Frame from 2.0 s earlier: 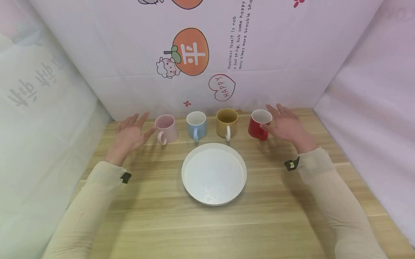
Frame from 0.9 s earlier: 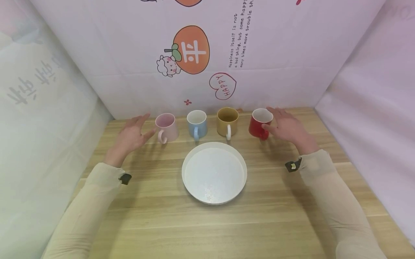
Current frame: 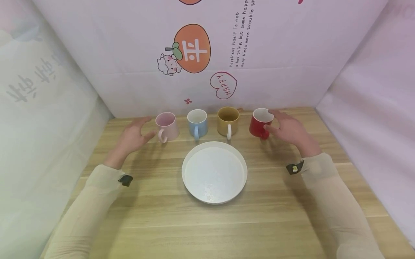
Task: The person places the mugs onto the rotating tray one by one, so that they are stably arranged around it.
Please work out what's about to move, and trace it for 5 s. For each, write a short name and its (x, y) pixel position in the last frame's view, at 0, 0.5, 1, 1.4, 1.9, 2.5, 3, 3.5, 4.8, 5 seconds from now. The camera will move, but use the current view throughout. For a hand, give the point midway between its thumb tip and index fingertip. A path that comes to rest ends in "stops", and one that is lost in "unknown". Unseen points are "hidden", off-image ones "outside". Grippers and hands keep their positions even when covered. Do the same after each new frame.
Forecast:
left hand: (157, 125) (159, 129) (161, 131) (164, 135) (165, 137) (169, 142) (172, 146) (176, 149) (186, 158) (187, 160)
right hand: (271, 118) (272, 120) (272, 122) (272, 123) (272, 124) (272, 126) stops

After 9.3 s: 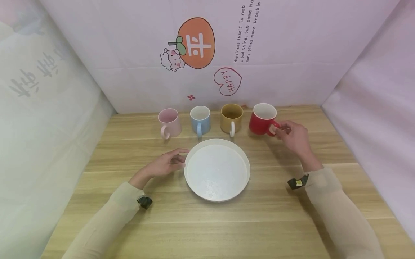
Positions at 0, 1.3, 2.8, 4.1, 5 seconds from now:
red mug: (263, 119) (248, 126) (217, 140) (204, 149) (201, 152)
right hand: (278, 127) (267, 135) (238, 146) (226, 154) (223, 157)

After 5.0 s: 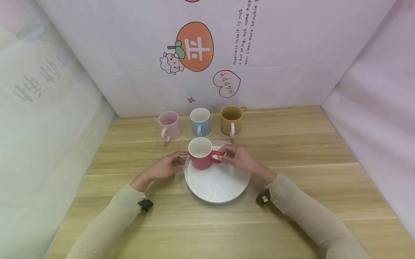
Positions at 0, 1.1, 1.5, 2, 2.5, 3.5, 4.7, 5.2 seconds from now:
right hand: (223, 158) (224, 147) (222, 145) (221, 145) (221, 143) (226, 139) (239, 131) (242, 130)

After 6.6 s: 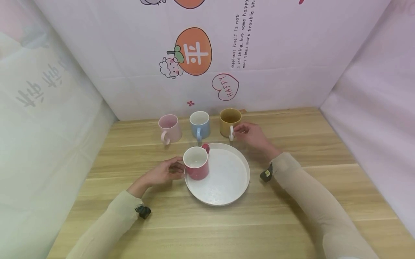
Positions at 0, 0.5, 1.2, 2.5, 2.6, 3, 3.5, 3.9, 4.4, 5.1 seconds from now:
right hand: (238, 133) (236, 133) (244, 130) (245, 131) (244, 131) (245, 131) (246, 130) (247, 131) (249, 131) (252, 134)

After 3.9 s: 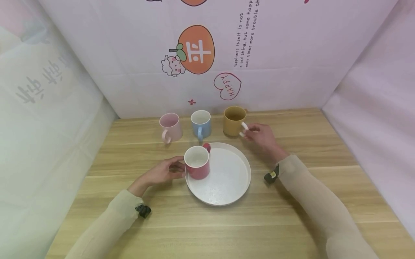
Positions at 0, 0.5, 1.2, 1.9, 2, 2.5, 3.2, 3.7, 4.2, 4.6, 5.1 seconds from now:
mustard yellow mug with white handle: (235, 122) (236, 122) (236, 124) (235, 128) (235, 129) (232, 132) (227, 139) (223, 146) (221, 150) stops
right hand: (248, 131) (251, 131) (253, 134) (254, 138) (253, 139) (252, 143) (248, 150) (245, 155) (242, 158) stops

